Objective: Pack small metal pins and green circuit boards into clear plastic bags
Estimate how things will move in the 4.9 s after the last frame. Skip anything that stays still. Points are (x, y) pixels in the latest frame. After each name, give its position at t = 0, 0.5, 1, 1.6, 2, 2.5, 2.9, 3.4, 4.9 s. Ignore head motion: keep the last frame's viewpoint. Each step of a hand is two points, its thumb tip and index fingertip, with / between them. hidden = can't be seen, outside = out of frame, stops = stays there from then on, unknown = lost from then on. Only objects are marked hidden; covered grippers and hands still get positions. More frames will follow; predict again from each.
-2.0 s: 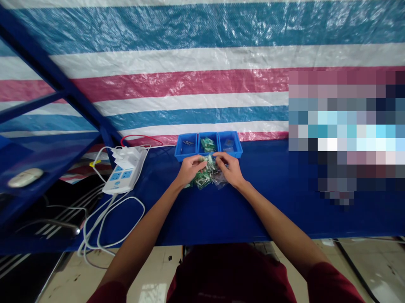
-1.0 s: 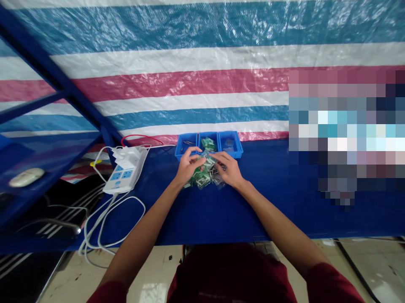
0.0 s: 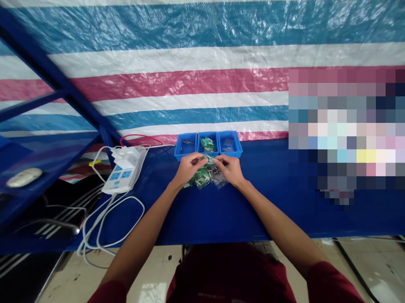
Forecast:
small clear bag with green circuit board: (208, 160) (207, 147) hidden hidden hidden hidden hidden hidden hidden
left hand: (207, 160)/(205, 159) (205, 147)/(206, 144) (206, 151)/(208, 152) (204, 158)/(206, 158) (209, 164)/(210, 162) (205, 161)/(204, 168) (205, 161)/(205, 170) (207, 161)/(211, 160) (210, 163)/(209, 159)
right hand: (214, 159)/(213, 161) (222, 154)/(218, 156) (217, 176)/(215, 174) (214, 166)/(212, 167) (214, 158)/(213, 160) (212, 162)/(210, 163) (211, 163)/(211, 168) (212, 162)/(215, 172) (212, 164)/(208, 164)

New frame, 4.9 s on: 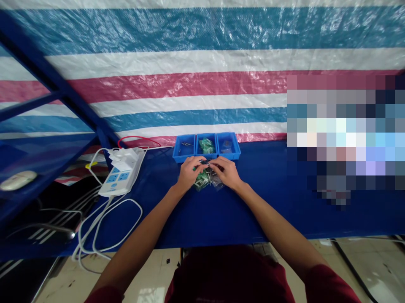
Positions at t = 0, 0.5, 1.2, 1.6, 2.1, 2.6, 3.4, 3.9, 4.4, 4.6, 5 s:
left hand: (208, 165)/(207, 161) (205, 163)/(205, 164) (202, 160)/(201, 163) (203, 162)/(203, 163) (206, 164)/(204, 159) (206, 163)/(205, 167) (204, 162)/(206, 164) (200, 159)/(203, 158) (189, 144)/(191, 143) (192, 151)/(196, 149) (204, 160)/(207, 161)
right hand: (211, 165)/(207, 165) (210, 165)/(209, 168) (212, 163)/(211, 168) (212, 163)/(211, 169) (211, 164)/(208, 165) (212, 164)/(211, 169) (211, 163)/(213, 174) (212, 162)/(214, 172) (212, 162)/(213, 172) (211, 163)/(212, 169) (209, 173)/(207, 168)

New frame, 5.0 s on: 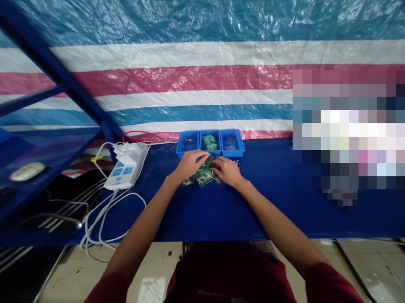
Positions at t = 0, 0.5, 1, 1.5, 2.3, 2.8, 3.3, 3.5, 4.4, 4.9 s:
small metal pin: hidden (213, 164) (214, 159) (211, 161) (209, 160) (206, 157) (207, 156) (212, 157) (204, 158) (212, 159)
left hand: (207, 157)/(210, 157) (206, 159)/(209, 157) (212, 163)/(211, 163) (209, 161)/(206, 168) (204, 156)/(207, 160) (205, 154)/(207, 157) (206, 157)/(210, 152) (209, 159)/(210, 153) (204, 154)/(203, 156) (211, 160)/(209, 162)
right hand: (211, 169)/(210, 164) (213, 164)/(214, 166) (216, 157)/(218, 161) (214, 161)/(215, 169) (214, 159)/(217, 170) (215, 158)/(219, 170) (217, 157)/(217, 166) (216, 158)/(212, 157) (216, 158)/(216, 169) (218, 157)/(214, 157)

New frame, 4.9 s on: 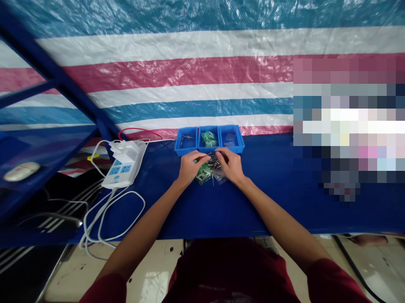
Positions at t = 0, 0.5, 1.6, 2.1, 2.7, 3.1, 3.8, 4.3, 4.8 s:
small metal pin: (211, 156) (210, 156) (209, 153) (180, 132) hidden hidden hidden hidden hidden
left hand: (210, 157)/(208, 159) (209, 157)/(210, 157) (202, 153)/(205, 152) (177, 138)/(181, 132) (203, 158)/(206, 158) (208, 163)/(210, 162) (208, 163)/(209, 163) (206, 154)/(207, 157) (204, 148)/(205, 150)
right hand: (217, 153)/(214, 154) (212, 158)/(210, 161) (214, 155)/(211, 156) (217, 154)/(212, 156) (216, 161)/(214, 162) (218, 158)/(216, 160) (219, 158)/(216, 160) (220, 154)/(217, 155) (216, 150)/(215, 154)

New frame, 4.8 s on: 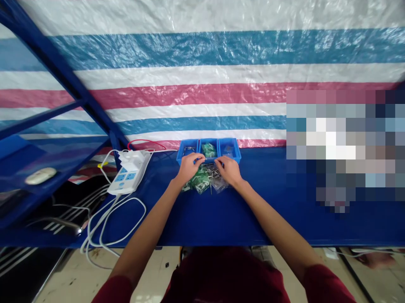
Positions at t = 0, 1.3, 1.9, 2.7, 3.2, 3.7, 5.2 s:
left hand: (204, 159)/(205, 160) (208, 164)/(209, 164) (210, 166)/(209, 164) (201, 162)/(204, 161) (205, 165)/(208, 165) (205, 166)/(208, 165) (211, 169)/(210, 166)
right hand: (215, 161)/(214, 164) (216, 163)/(213, 163) (213, 165)/(210, 169) (209, 177)/(211, 173) (211, 176)/(214, 173) (210, 176)/(214, 173) (212, 165)/(214, 172)

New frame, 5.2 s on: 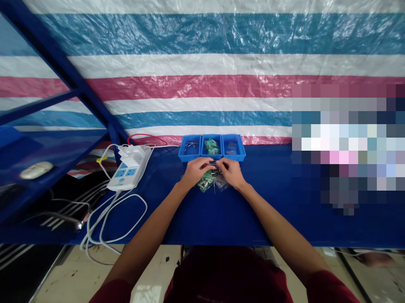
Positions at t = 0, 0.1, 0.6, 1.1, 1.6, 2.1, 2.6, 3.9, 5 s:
small metal pin: (215, 164) (214, 162) (211, 160) (198, 150) hidden hidden hidden hidden hidden
small clear bag with green circuit board: (189, 183) (189, 183) (189, 183) (189, 183) (189, 183) (188, 181) (194, 164) (203, 153) (196, 150)
left hand: (215, 166)/(213, 163) (214, 164)/(213, 163) (212, 161)/(211, 159) (196, 154)/(200, 151) (203, 157)/(205, 154) (193, 187)/(189, 176) (197, 164)/(198, 158) (208, 160)/(207, 150) (199, 151)/(200, 148)
right hand: (216, 162)/(217, 169) (218, 160)/(218, 167) (216, 163)/(215, 167) (217, 161)/(216, 166) (220, 163)/(218, 166) (227, 168)/(226, 169) (222, 161)/(220, 163) (298, 159)/(303, 155) (291, 158)/(290, 158)

